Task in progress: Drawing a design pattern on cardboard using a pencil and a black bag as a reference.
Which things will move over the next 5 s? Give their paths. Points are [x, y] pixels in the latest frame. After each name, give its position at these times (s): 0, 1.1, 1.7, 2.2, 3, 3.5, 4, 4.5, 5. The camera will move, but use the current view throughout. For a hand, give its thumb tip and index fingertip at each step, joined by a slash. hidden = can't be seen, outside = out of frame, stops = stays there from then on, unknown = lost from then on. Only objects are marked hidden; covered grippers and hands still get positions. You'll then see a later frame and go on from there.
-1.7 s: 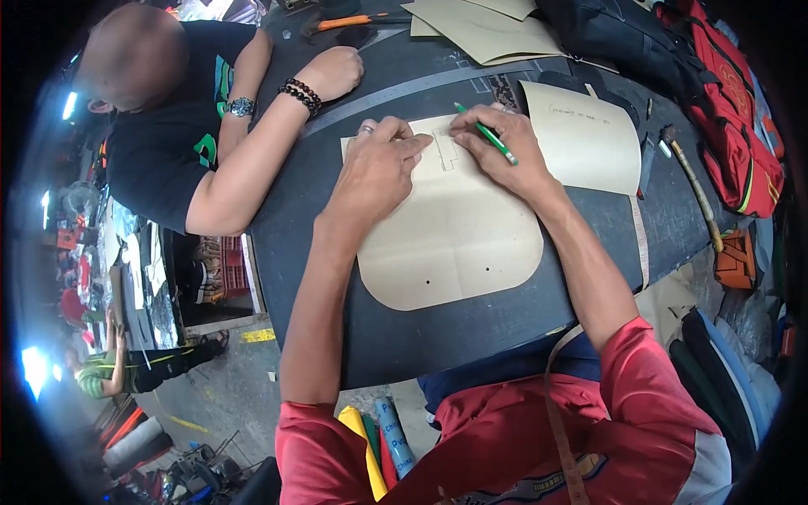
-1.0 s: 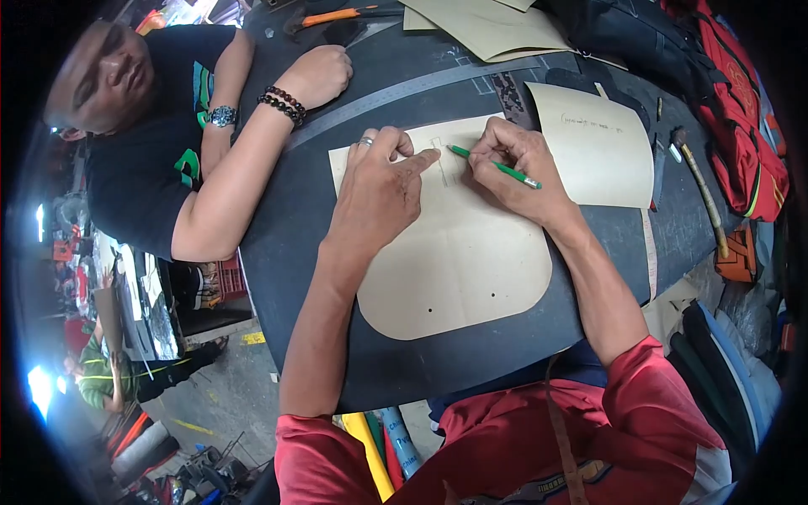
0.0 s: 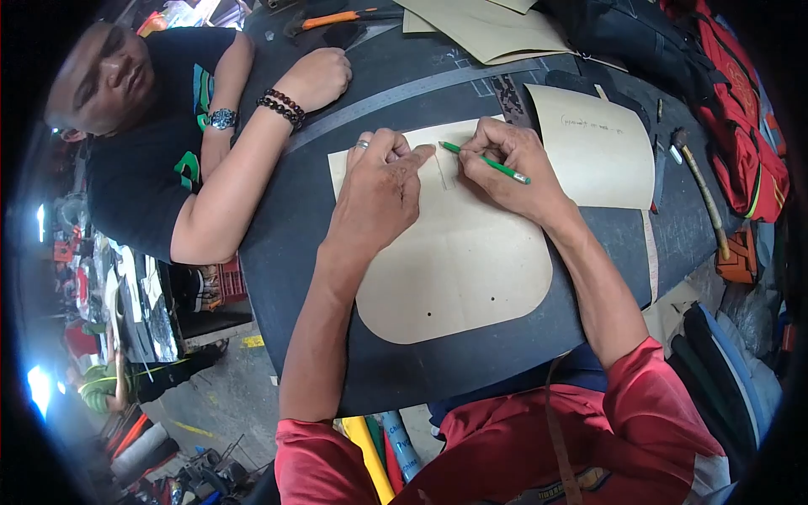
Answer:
green pencil: [485, 162] [651, 2] [714, 101] [690, 99] [487, 126] [490, 131] [725, 111] hidden hidden
black zippered bag with handles: [638, 42] [638, 42] [624, 28] [589, 17] [624, 26] [624, 26] [650, 29] [627, 5] hidden
left hand: [408, 168]/[435, 151] [405, 175]/[426, 155] [389, 180]/[411, 159] [368, 194]/[386, 171] [412, 168]/[433, 150] [417, 168]/[438, 146] [408, 176]/[420, 156] [446, 203]/[461, 167] [485, 151]/[490, 121]
right hand: [466, 157]/[478, 161] outside [697, 86]/[710, 93] [668, 81]/[677, 85] [476, 156]/[473, 150] [496, 162]/[470, 149] [711, 91]/[716, 89] unknown

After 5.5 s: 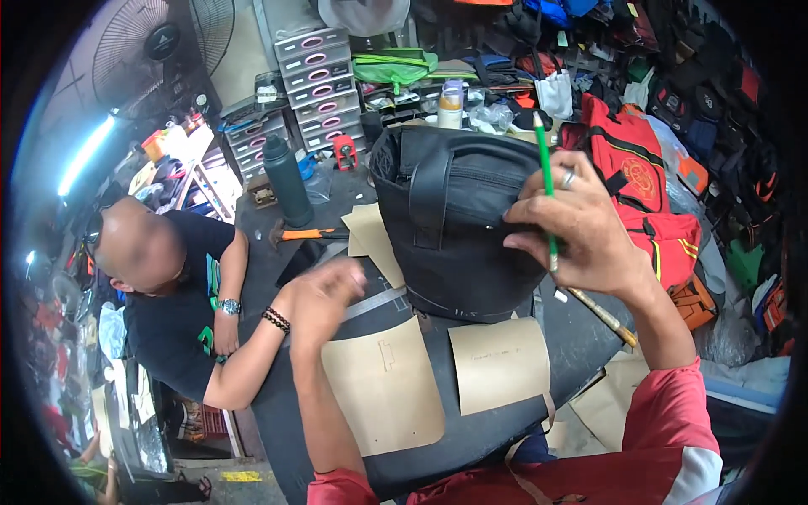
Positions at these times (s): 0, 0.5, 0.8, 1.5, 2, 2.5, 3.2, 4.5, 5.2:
green pencil: [547, 191] [572, 142] [517, 204] [488, 79] [489, 85] [498, 84] [488, 92] [503, 91] [570, 103]
black zippered bag with handles: [461, 221] [475, 219] [480, 211] [505, 207] [507, 211] [511, 210] [516, 208] [513, 214] [516, 192]
left hand: [358, 278]/[358, 274] [380, 180]/[381, 134] [427, 136]/[443, 100] [415, 127]/[441, 113] [459, 148]/[447, 153] [470, 127]/[459, 125] [469, 128]/[463, 117] [439, 136]/[429, 128] [496, 131]/[495, 116]
right hand: [519, 239]/[519, 218] [549, 208]/[542, 162] [488, 282]/[496, 230] [467, 115]/[473, 98] [469, 114]/[468, 107] [479, 108]/[474, 100] [480, 130]/[465, 116] [483, 124]/[484, 111] [548, 136]/[559, 135]

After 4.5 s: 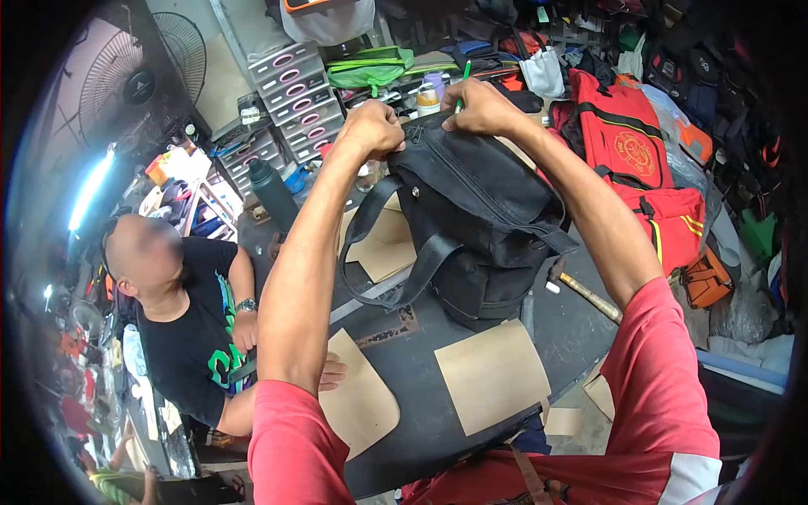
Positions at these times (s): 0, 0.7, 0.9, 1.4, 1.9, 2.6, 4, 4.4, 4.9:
green pencil: [463, 86] [539, 87] [549, 94] hidden hidden hidden [570, 105] [568, 102] hidden
black zippered bag with handles: [477, 217] [488, 211] [492, 204] [495, 194] [495, 191] [509, 205] [499, 207] [497, 207] [499, 200]
left hand: [401, 144]/[390, 138] [467, 127]/[466, 111] [487, 120]/[487, 109] [555, 178]/[535, 155] [559, 162]/[534, 148] [514, 135]/[520, 129] [533, 132]/[538, 123] [537, 139]/[539, 124] [533, 130]/[541, 122]
right hand: [446, 125]/[448, 110] [519, 126]/[531, 123] [531, 134]/[541, 130] [544, 140]/[546, 132] [545, 142]/[547, 133] [547, 135]/[545, 130] [552, 140]/[552, 137] [548, 137]/[551, 136] [548, 134]/[551, 133]

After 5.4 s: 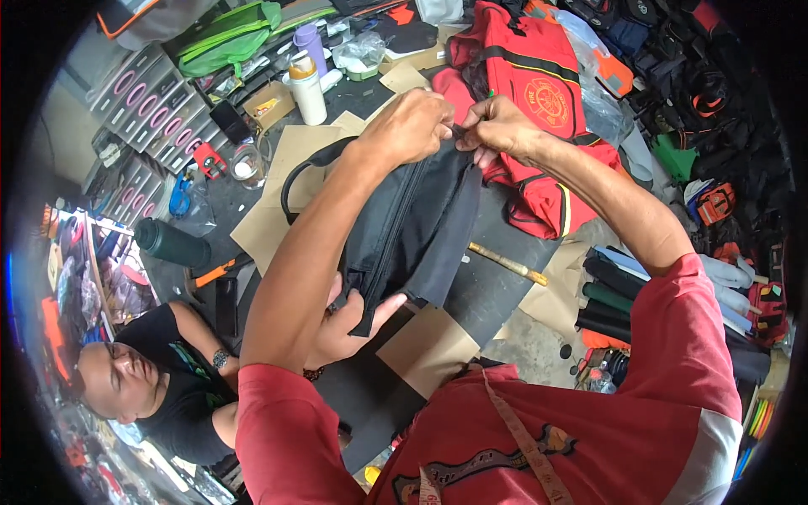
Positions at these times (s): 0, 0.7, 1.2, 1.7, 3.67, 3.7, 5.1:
green pencil: hidden [479, 102] [486, 103] [492, 110] [504, 124] stops
left hand: [443, 129]/[440, 122] [443, 129]/[440, 119] [378, 180]/[391, 155] [404, 311]/[396, 310] [362, 267]/[373, 254] [362, 269]/[371, 255] [358, 307]/[360, 295]
right hand: [459, 143]/[466, 137] [457, 131]/[464, 142] [457, 132]/[478, 138] [462, 136]/[480, 144] [476, 154]/[495, 156] stops

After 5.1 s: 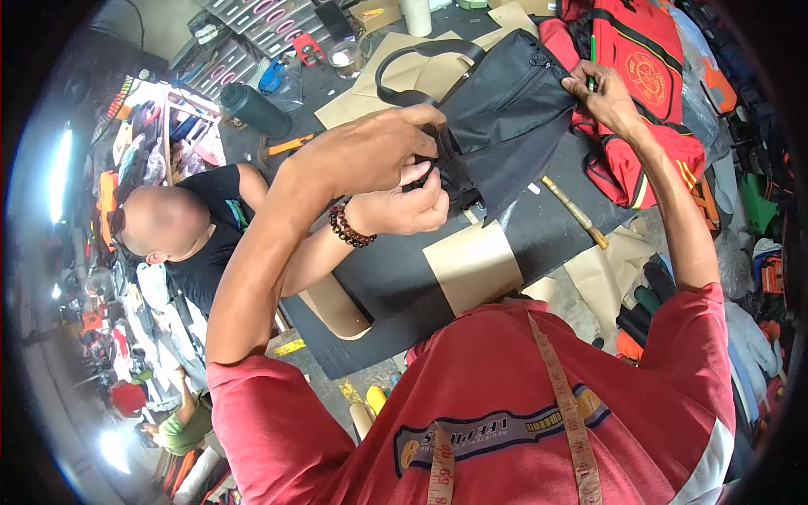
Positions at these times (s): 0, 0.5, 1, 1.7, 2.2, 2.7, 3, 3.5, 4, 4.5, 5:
green pencil: [592, 61] [606, 78] [595, 76] [586, 62] [570, 53] [579, 53] [570, 47] [578, 51] [593, 63] stops
black zippered bag with handles: [501, 122] [516, 129] [506, 131] [489, 133] [470, 135] [481, 134] [475, 135] [478, 135] [495, 129] stops
left hand: [421, 163]/[427, 155] [433, 173]/[441, 152] [419, 170]/[443, 160] [507, 56]/[513, 42] [484, 51]/[489, 41] [521, 55]/[522, 52] [522, 56]/[520, 53] [509, 44]/[514, 38] [536, 54]/[540, 49] [450, 40]/[453, 5] [426, 263]/[423, 241]
right hand: [563, 80]/[581, 88] [577, 92]/[591, 103] [566, 98]/[579, 107] [560, 84]/[569, 89] [540, 78]/[550, 84] [551, 72]/[564, 80] [542, 70]/[552, 69] [551, 75]/[570, 84] [565, 82]/[576, 89] [568, 84]/[580, 93] [564, 80]/[576, 87]

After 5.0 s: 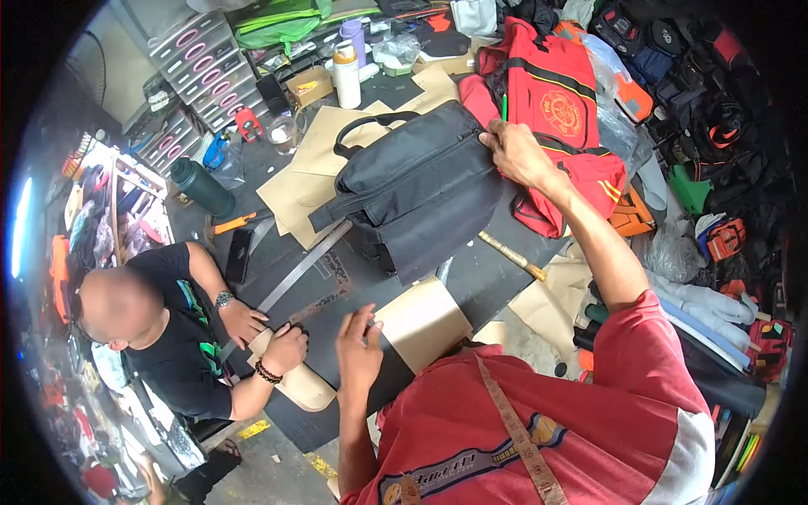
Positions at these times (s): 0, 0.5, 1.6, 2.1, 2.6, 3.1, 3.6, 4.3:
green pencil: [504, 116] [502, 118] [508, 124] [474, 128] stops
black zippered bag with handles: [423, 189] [419, 191] [411, 182] [381, 186] [376, 187] stops
left hand: [377, 326]/[371, 306] [397, 345]/[385, 323] [312, 170]/[301, 205] [285, 203]/[154, 185] [599, 368]/[655, 286] [619, 320]/[579, 353] [567, 350]/[559, 325] [585, 375]/[612, 344]
right hand: [483, 136]/[495, 140] [484, 137]/[492, 144] [484, 137]/[490, 145] [447, 146]/[455, 154] stops

